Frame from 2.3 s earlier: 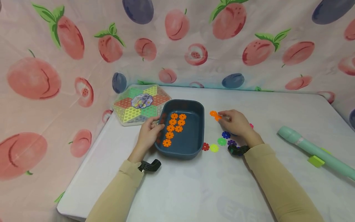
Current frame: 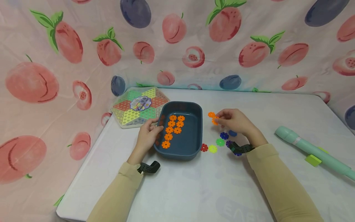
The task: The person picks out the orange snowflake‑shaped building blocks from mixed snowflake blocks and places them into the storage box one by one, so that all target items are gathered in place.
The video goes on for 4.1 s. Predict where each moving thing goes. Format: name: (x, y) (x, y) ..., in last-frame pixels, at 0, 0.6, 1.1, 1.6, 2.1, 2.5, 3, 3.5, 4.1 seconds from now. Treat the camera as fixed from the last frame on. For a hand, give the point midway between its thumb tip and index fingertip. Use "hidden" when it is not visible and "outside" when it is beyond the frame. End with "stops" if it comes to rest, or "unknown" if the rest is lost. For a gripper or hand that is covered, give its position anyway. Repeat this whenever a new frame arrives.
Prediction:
orange snowflake block: (215, 121) (211, 121) (198, 115) (180, 118) (171, 124) (175, 132) (176, 137) stops
right hand: (216, 121) (210, 119) (197, 114) (179, 116) (173, 125) (175, 131) stops

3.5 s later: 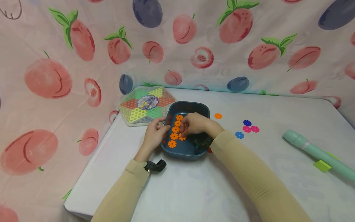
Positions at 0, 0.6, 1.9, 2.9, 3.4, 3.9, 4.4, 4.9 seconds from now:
right hand: (183, 134) (182, 133) (217, 116) (219, 121) (219, 121) (220, 123) (221, 121) (219, 116)

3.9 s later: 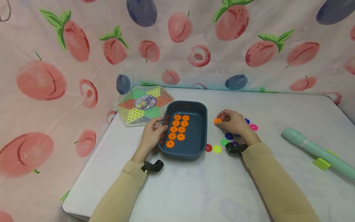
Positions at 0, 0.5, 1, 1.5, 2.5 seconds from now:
orange snowflake block: (218, 121) (218, 121) (216, 116) (198, 121) (178, 143)
right hand: (218, 121) (219, 120) (217, 115) (198, 119) (177, 141)

